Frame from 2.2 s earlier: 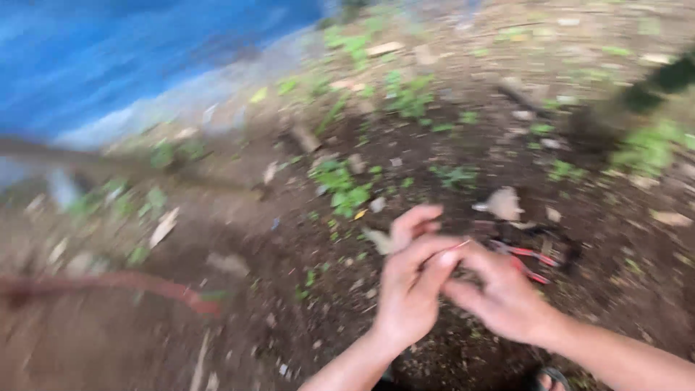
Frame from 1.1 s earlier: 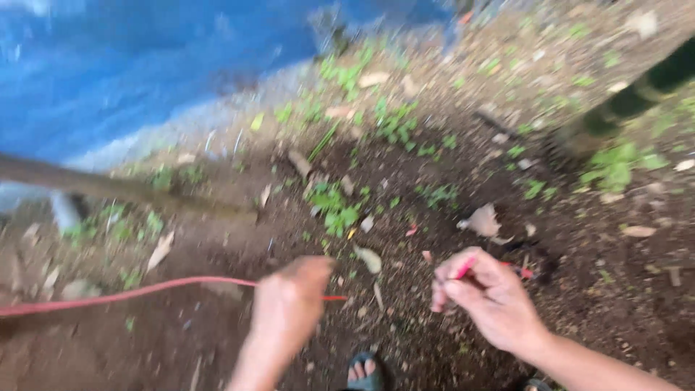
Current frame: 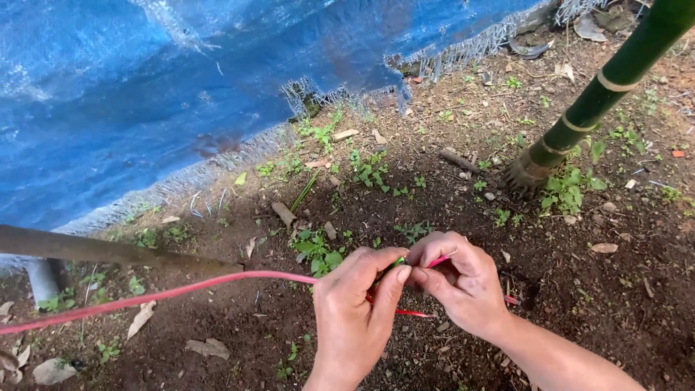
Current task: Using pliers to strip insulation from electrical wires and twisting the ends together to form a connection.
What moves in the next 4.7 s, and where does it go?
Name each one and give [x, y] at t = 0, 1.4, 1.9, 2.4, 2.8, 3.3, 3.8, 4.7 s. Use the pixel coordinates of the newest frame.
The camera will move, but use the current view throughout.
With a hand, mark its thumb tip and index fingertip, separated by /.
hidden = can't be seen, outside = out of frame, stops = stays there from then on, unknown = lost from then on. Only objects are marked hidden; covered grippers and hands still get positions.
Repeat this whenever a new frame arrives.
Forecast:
long red electrical cable: [212, 282] [224, 286] [227, 281] [230, 279] [232, 279] [253, 283] [241, 282] [216, 291]
red and black pliers: [508, 299] [508, 299] [508, 299] [508, 299] [508, 299] [508, 299] [470, 297] [440, 265]
short red and black wire piece: [437, 262] [435, 272] [431, 273] [424, 271] [419, 269] [412, 267] [409, 270] [401, 277]
left hand: [405, 267]/[403, 253] [408, 283]/[409, 264] [409, 281]/[412, 274] [415, 290]/[418, 292] [411, 280]/[405, 290] [404, 274]/[398, 275] [397, 271]/[395, 277] [390, 282]/[385, 285]
right hand: [416, 273]/[421, 270] [416, 287]/[420, 283] [416, 289]/[418, 285] [431, 289]/[417, 282] [416, 280]/[425, 282] [484, 277]/[494, 286] [511, 313]/[495, 318] [471, 298]/[471, 289]

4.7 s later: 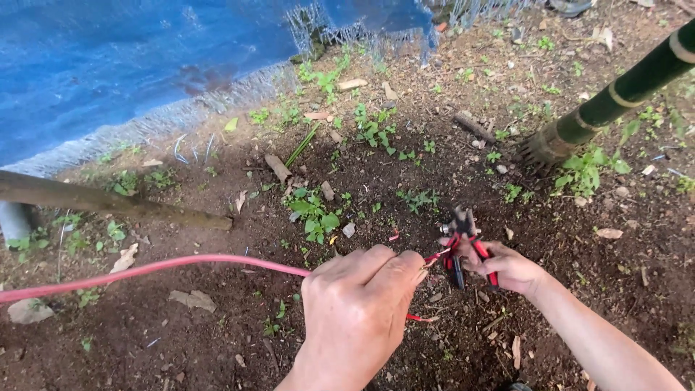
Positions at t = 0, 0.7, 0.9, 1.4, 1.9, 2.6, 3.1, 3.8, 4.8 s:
long red electrical cable: [212, 257] [193, 259] [185, 262] [174, 266] [168, 262] [183, 262] [184, 259] [196, 247] [198, 255]
red and black pliers: [469, 243] [553, 362] [535, 389] outside hidden outside outside [518, 376] [533, 340]
short red and black wire piece: [435, 257] [429, 266] hidden hidden hidden hidden hidden hidden [439, 296]
left hand: [422, 262]/[414, 264] [419, 271]/[416, 265] [411, 271]/[402, 292] [414, 289]/[401, 316] [403, 275]/[397, 309] [414, 277]/[417, 279] [414, 287]/[414, 287] [422, 274]/[431, 284] [427, 281]/[425, 279]
right hand: [477, 273]/[478, 265] [528, 256]/[537, 258] [537, 251]/[537, 260] [548, 267]/[558, 282] [538, 343]/[506, 326] [531, 281]/[549, 281] [524, 280]/[540, 256] [551, 381]/[525, 384] [563, 282]/[543, 249]

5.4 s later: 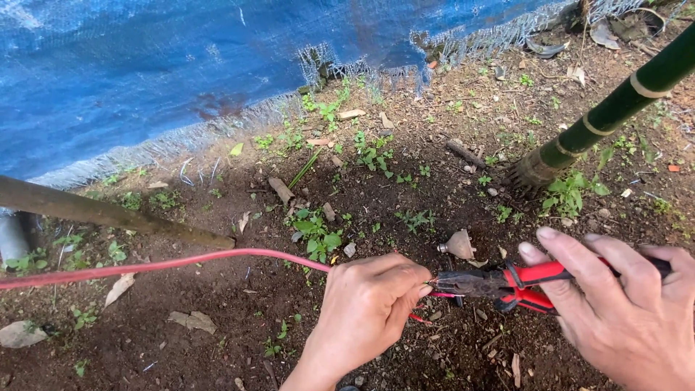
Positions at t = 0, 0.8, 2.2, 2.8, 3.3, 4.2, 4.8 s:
long red electrical cable: [223, 254] [223, 255] [234, 252] [240, 241] [220, 260] [209, 260] [209, 260]
red and black pliers: [514, 286] [510, 288] [508, 293] [507, 288] [459, 301] [458, 289] [452, 292]
short red and black wire piece: [440, 294] [439, 297] [443, 294] [454, 263] [435, 276] [395, 307] [397, 311]
left hand: [430, 282]/[428, 283] [424, 281]/[427, 281] [425, 283]/[430, 286] [432, 280]/[411, 279] [389, 281]/[393, 274] [382, 278]/[388, 275] [382, 279]/[388, 276]
right hand: [551, 272]/[528, 244] [547, 274]/[524, 247] [558, 279]/[547, 285] [523, 333]/[495, 322] [473, 327]/[468, 313] [495, 294]/[475, 271] [475, 295]/[466, 272]

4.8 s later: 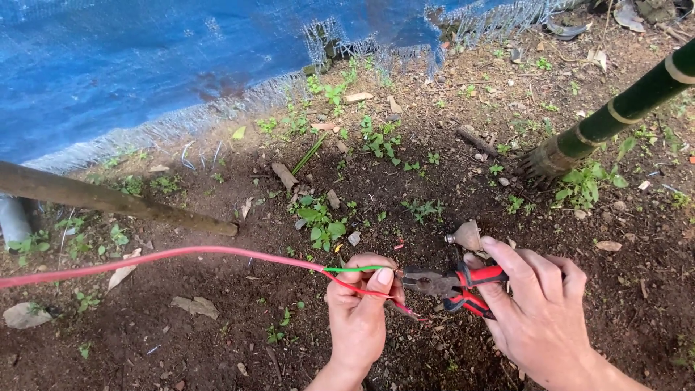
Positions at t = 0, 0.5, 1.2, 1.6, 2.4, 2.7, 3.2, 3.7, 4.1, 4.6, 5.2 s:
long red electrical cable: [206, 250] [204, 250] [205, 261] [205, 261] [206, 274] [200, 255] [199, 258] [202, 256] [212, 261] [205, 254] [211, 257]
red and black pliers: [460, 288] [465, 288] [470, 287] [470, 292] [463, 320] [466, 290] [459, 291] [461, 295] [459, 320] [464, 290] [459, 290]
short red and black wire piece: [403, 307] [405, 312] [404, 312] [398, 311] [397, 321] [391, 322] [391, 322] [392, 322] [383, 324] [389, 315] [391, 325]
left hand: [387, 273]/[394, 270] [392, 278]/[398, 275] [399, 284]/[394, 274] [394, 287]/[400, 281] [401, 293]/[407, 287] [386, 277]/[390, 274] [393, 283]/[395, 280] [394, 283]/[398, 279] [400, 288]/[406, 284] [390, 280]/[393, 278] [393, 280]/[396, 279]
right hand: [484, 292]/[475, 268] [490, 289]/[478, 261] [526, 286]/[498, 281] [502, 271]/[490, 271] [488, 364]/[455, 355] [490, 312]/[481, 282] [494, 289]/[484, 281] [506, 308]/[483, 288] [487, 362]/[465, 371] [492, 289]/[487, 284] [483, 282]/[481, 284]

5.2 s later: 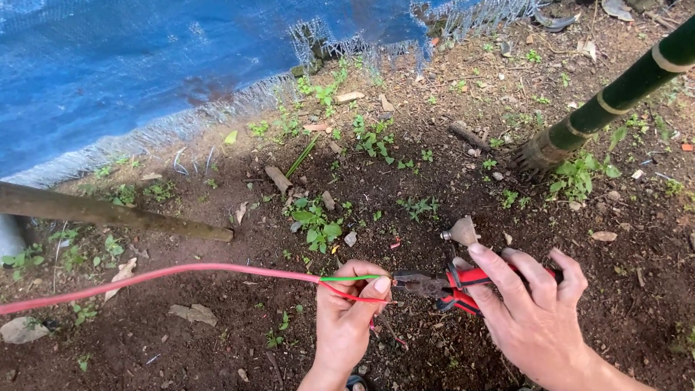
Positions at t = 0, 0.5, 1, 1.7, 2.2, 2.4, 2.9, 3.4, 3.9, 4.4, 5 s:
long red electrical cable: [201, 266] [205, 264] [198, 264] [199, 266] [201, 266] [203, 263] [205, 263] [208, 278] [208, 276] [207, 266] [209, 277]
red and black pliers: [454, 289] [451, 315] [451, 288] [453, 297] [447, 301] [450, 288] [452, 293] [445, 305] [453, 290] [451, 290] [444, 295]
short red and black wire piece: [386, 327] [386, 324] [385, 326] [376, 329] [371, 321] [383, 328] [393, 329] [380, 321] [391, 326] [383, 325] [382, 323]
right hand: [477, 280]/[475, 282] [463, 352]/[441, 340] [493, 292]/[475, 286] [483, 295]/[476, 291] [453, 341]/[443, 307] [485, 305]/[468, 282] [472, 290]/[478, 294] [462, 340]/[446, 313] [485, 292]/[474, 287] [476, 283]/[481, 289] [483, 324]/[471, 294]

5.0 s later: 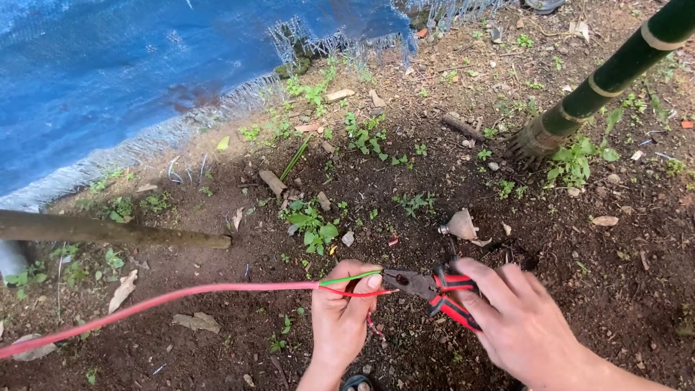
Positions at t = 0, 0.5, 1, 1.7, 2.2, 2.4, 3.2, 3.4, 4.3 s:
long red electrical cable: [195, 290] [196, 283] [195, 275] [192, 275] [190, 285] [190, 289] [192, 285] [196, 293] [200, 304]
red and black pliers: [439, 292] [438, 282] [440, 286] [437, 304] [441, 287] [441, 292] [443, 290] [441, 299] [424, 243]
short red and black wire piece: [374, 326] [369, 318] [378, 323] [397, 315] [383, 320] [384, 316] [390, 309] [386, 294] [401, 281]
right hand: [480, 320]/[465, 291] [454, 316]/[447, 275] [467, 285]/[459, 280] [451, 348]/[431, 320] [466, 311]/[450, 281] [462, 317]/[451, 289] [457, 335]/[427, 311] [465, 346]/[426, 320] [414, 292]/[404, 293]

